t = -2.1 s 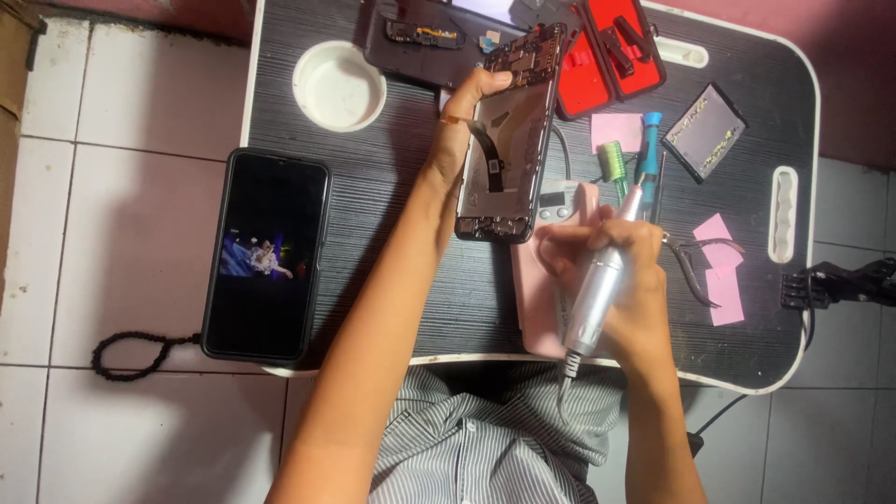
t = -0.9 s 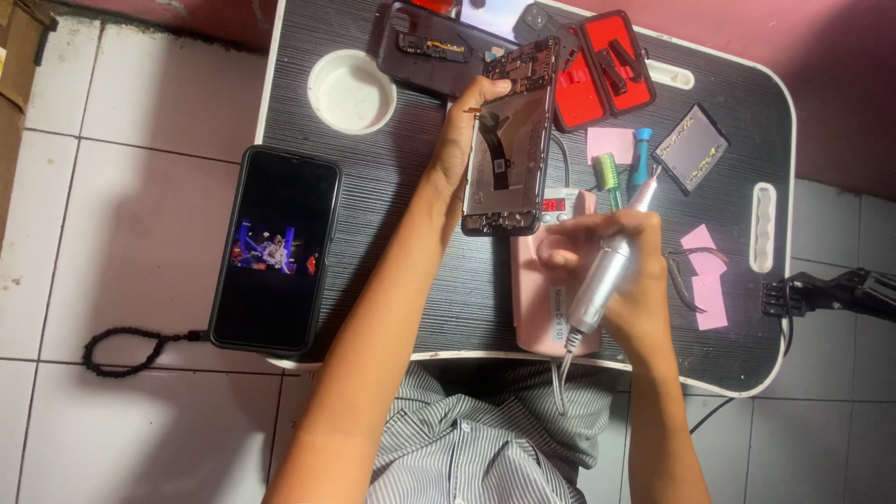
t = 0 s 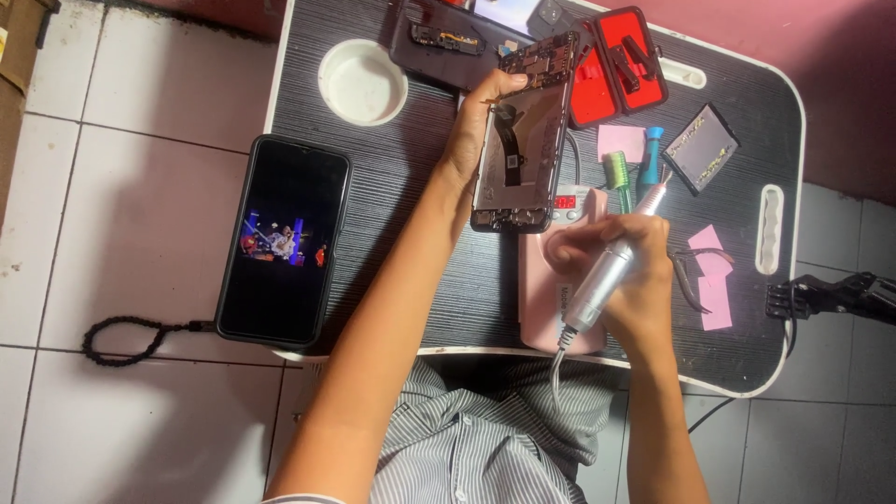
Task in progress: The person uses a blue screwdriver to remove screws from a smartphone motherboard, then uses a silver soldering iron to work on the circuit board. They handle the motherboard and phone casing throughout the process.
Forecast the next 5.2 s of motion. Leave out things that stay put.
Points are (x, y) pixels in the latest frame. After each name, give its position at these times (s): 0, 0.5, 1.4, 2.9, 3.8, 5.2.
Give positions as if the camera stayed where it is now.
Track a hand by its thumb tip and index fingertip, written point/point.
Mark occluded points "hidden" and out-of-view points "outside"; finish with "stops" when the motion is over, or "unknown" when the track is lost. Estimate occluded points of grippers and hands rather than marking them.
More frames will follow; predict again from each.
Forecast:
opened smartphone frame with motherboard: (522, 136) (524, 137) (523, 139) (524, 151) (579, 167) (601, 163)
silver corded rotary pen tool: (606, 270) (603, 272) (603, 268) (757, 175) (704, 230) (676, 238)
left hand: (514, 82)/(530, 83) (516, 85)/(531, 88) (517, 83)/(529, 89) (539, 98)/(540, 100) (609, 116)/(595, 89) (620, 122)/(603, 114)
right hand: (562, 259)/(608, 239) (552, 259)/(607, 236) (553, 256)/(610, 239) (725, 101)/(731, 108) (657, 149)/(678, 158) (642, 150)/(661, 173)

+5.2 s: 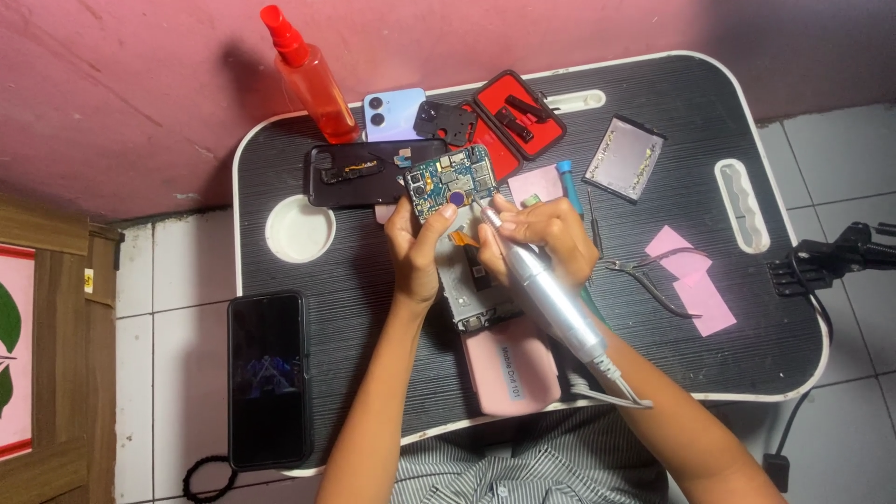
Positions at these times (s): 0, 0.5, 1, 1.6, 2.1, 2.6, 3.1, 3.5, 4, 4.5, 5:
silver corded rotary pen tool: (542, 287) (539, 288) (536, 288) (533, 289) (546, 302) (539, 300) (536, 297) (537, 298) (535, 298) (531, 295) (583, 258)
right hand: (479, 222)/(504, 235) (477, 224)/(499, 233) (476, 225)/(497, 232) (475, 226)/(493, 235) (486, 233)/(510, 245) (478, 230)/(506, 243) (477, 231)/(498, 241) (481, 229)/(503, 241) (480, 228)/(501, 239) (477, 228)/(498, 239) (518, 187)/(523, 179)

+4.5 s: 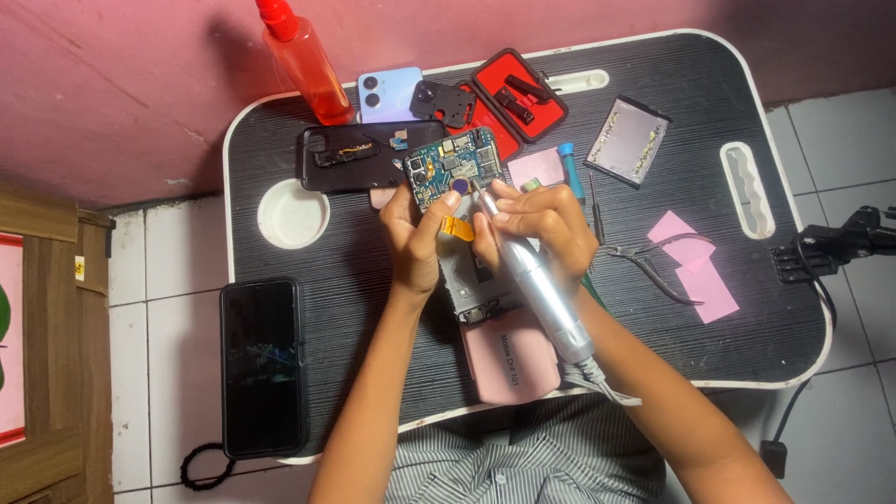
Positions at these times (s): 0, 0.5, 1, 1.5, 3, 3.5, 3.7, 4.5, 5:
opened smartphone frame with motherboard: (466, 227) (467, 225) (478, 237) (492, 239) (465, 231) stops
silver corded rotary pen tool: (533, 280) (587, 242) (599, 251) (610, 254) (545, 284) stops
left hand: (460, 191)/(456, 193) (458, 197)/(455, 192) (475, 233)/(475, 182) (494, 240)/(490, 192) (455, 195)/(454, 202) stops
right hand: (478, 210)/(500, 222) (520, 168)/(526, 159) (504, 214)/(520, 185) (508, 219)/(526, 194) (478, 221)/(506, 225) stops

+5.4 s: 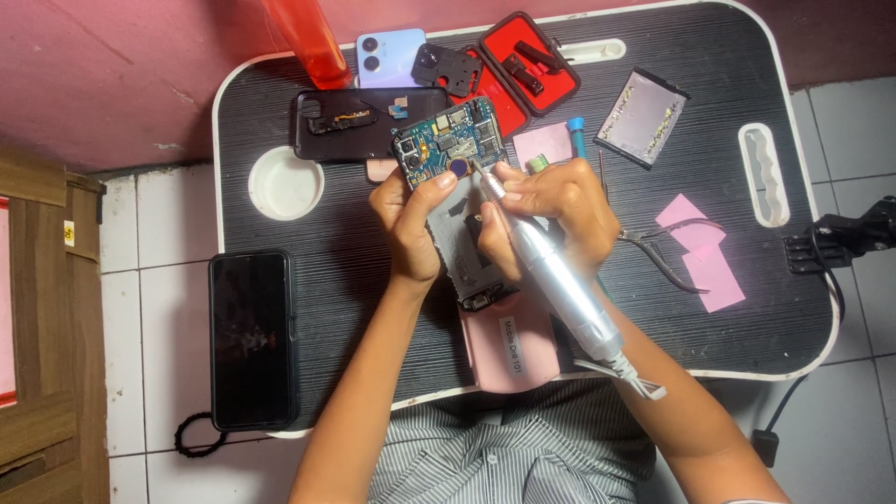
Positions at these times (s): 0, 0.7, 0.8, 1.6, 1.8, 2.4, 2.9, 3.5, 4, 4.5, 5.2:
opened smartphone frame with motherboard: (465, 207) (466, 208) (466, 207) (465, 207) (465, 206) (466, 206) (475, 211) (465, 209) (461, 203) (452, 194) (461, 192)
silver corded rotary pen tool: (550, 270) (550, 271) (550, 270) (550, 269) (548, 269) (550, 269) (573, 277) (584, 258) (574, 236) (548, 225) (569, 213)
left hand: (458, 170)/(456, 174) (458, 171)/(457, 174) (458, 171)/(458, 173) (458, 166)/(456, 171) (458, 166)/(457, 172) (458, 166)/(455, 173) (465, 169)/(459, 181) (442, 168)/(447, 163) (426, 165)/(435, 173) (432, 152)/(430, 152) (460, 155)/(478, 149)
right hand: (472, 200)/(507, 205) (472, 200)/(507, 203) (472, 199)/(507, 203) (477, 197)/(510, 201) (474, 197)/(506, 201) (480, 198)/(512, 202) (520, 204)/(541, 211) (547, 184)/(561, 178) (535, 171)/(537, 164) (496, 161)/(507, 160) (487, 159)/(526, 138)

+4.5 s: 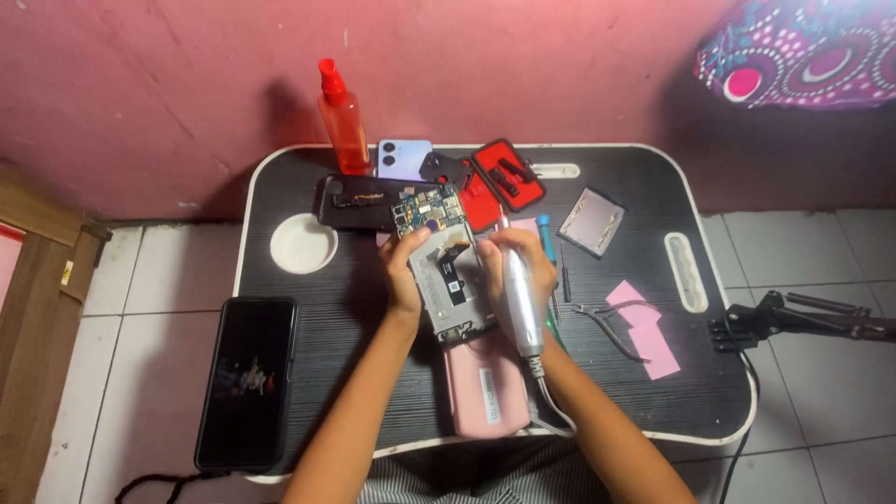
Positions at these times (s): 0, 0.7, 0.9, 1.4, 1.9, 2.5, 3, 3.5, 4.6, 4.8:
opened smartphone frame with motherboard: (444, 265) (454, 262) (451, 256) (451, 258) (467, 271) stops
silver corded rotary pen tool: (519, 294) (536, 284) (522, 275) (542, 282) (533, 309) (531, 311) (534, 315) (533, 313) (534, 314) (540, 319)
left hand: (432, 231)/(429, 231) (456, 234)/(468, 232) (447, 230)/(462, 232) (456, 226)/(467, 223) (472, 237)/(480, 236) (465, 251)/(471, 251) (467, 252)/(474, 251) (471, 251)/(478, 253) (470, 249)/(478, 251) (476, 241)/(484, 244)
right hand: (482, 241)/(490, 241) (475, 239)/(505, 226) (471, 237)/(506, 218) (502, 232)/(512, 233) (484, 255)/(501, 260) (482, 256)/(500, 264) (484, 255)/(501, 263) (481, 257)/(500, 264) (486, 256)/(501, 266) (493, 257)/(508, 268)

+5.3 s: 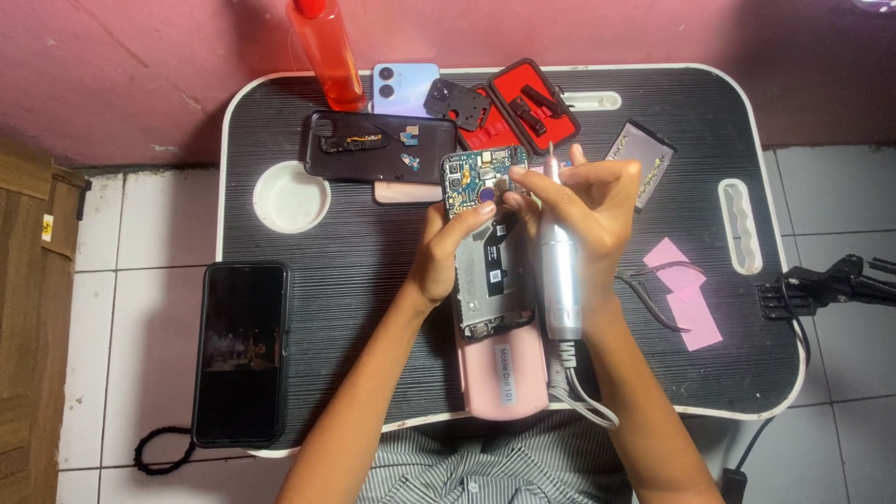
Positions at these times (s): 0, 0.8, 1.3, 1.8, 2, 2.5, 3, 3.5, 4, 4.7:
opened smartphone frame with motherboard: (489, 244) (430, 206) (401, 198) (389, 199) (391, 198) (392, 198) (392, 194) (402, 196) (447, 223) (467, 221)
silver corded rotary pen tool: (560, 256) (627, 243) (556, 288) (526, 350) (529, 352) (513, 352) (567, 302) (513, 288) (514, 305) (514, 305)
pink drill control unit: (501, 351) (501, 351) (501, 351) (468, 351) (469, 349) stops
left hand: (515, 194)/(513, 206) (409, 155)/(454, 163) (379, 151)/(429, 145) (362, 157)/(411, 146) (362, 157)/(413, 152) (363, 157)/(417, 150) (369, 147)/(415, 141) (382, 149)/(428, 147) (450, 174)/(463, 173) (487, 168)/(480, 181)
right hand: (510, 182)/(514, 167) (592, 161)/(604, 159) (479, 254)/(504, 235) (509, 291)/(519, 312) (504, 296)/(511, 303) (475, 323)/(490, 309) (578, 276)/(553, 258) (532, 260)/(513, 254) (480, 174)/(473, 160) (482, 179)/(480, 170)

